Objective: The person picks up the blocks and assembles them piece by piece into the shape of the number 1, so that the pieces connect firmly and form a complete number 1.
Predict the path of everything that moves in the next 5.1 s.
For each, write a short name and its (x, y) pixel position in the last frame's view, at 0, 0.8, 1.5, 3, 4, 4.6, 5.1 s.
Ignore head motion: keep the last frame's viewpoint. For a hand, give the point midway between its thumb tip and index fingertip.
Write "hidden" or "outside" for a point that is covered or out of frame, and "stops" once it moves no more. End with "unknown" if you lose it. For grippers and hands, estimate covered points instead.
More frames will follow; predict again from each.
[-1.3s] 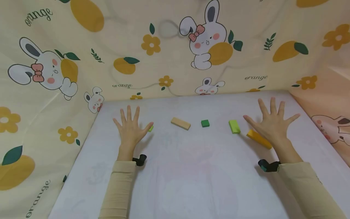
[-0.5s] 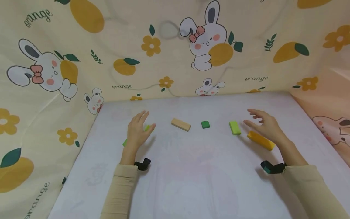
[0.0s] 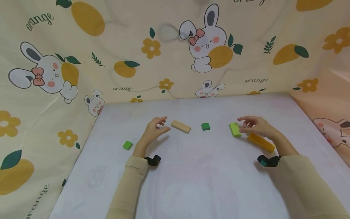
natural wood rectangular block: (181, 127) (181, 127) (181, 127) (187, 139) (193, 158) (193, 163) (192, 165)
left hand: (172, 123) (179, 123) (179, 126) (182, 140) (188, 159) (188, 164) (188, 167)

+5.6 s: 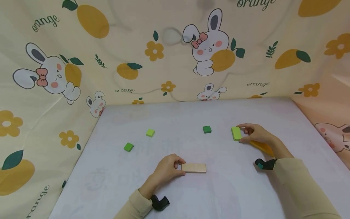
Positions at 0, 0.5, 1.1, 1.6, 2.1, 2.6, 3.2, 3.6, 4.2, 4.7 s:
lime green rectangular block: (237, 133) (238, 132) (237, 131) (229, 133) (221, 137) (214, 142) (204, 149) (200, 153) (194, 154) (193, 155)
right hand: (241, 134) (242, 132) (241, 131) (234, 135) (226, 138) (219, 143) (209, 151) (205, 154) (199, 154) (198, 156)

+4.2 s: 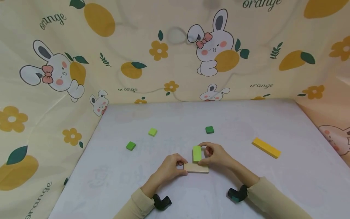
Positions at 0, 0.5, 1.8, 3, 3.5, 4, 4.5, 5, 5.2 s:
right hand: (202, 155) (200, 156) (206, 153) (242, 143) (257, 144) (267, 144) (271, 147) (271, 150) (271, 151)

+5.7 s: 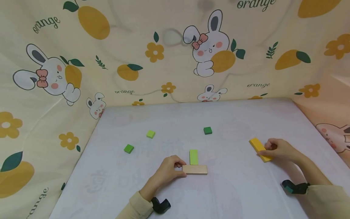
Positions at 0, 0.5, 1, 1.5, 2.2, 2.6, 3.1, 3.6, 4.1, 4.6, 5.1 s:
long yellow block: (260, 150) (260, 150) (261, 150) (261, 148) (256, 144) (250, 141) (240, 140) (232, 139) (223, 139) (215, 137) (209, 137)
right hand: (266, 152) (265, 146) (264, 149) (265, 148) (260, 144) (253, 142) (244, 141) (235, 140) (226, 140) (218, 139) (212, 138)

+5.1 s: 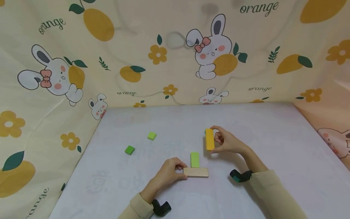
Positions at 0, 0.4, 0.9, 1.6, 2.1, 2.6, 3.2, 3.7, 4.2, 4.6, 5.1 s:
long yellow block: (210, 139) (205, 139) (200, 140) (195, 141) stops
right hand: (213, 141) (207, 140) (203, 141) (198, 140) (197, 141) (197, 142) (197, 141) (197, 141) (205, 135) (213, 133) (214, 133)

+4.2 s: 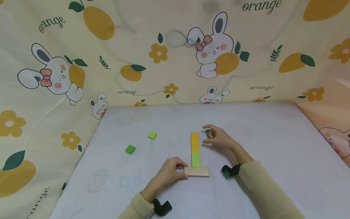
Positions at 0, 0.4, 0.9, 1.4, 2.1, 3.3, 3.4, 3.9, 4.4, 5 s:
small dark green square block: (208, 132) (208, 132) (210, 132) (207, 130) (201, 128) (197, 129) stops
left hand: (191, 173) (191, 173) (191, 172) (191, 172) (191, 172) (191, 172) (191, 172) (191, 172) (191, 168) (180, 150)
right hand: (206, 135) (214, 133) (215, 133) (212, 131) (206, 128) (202, 129) (202, 129) (205, 132) (205, 143) (202, 162)

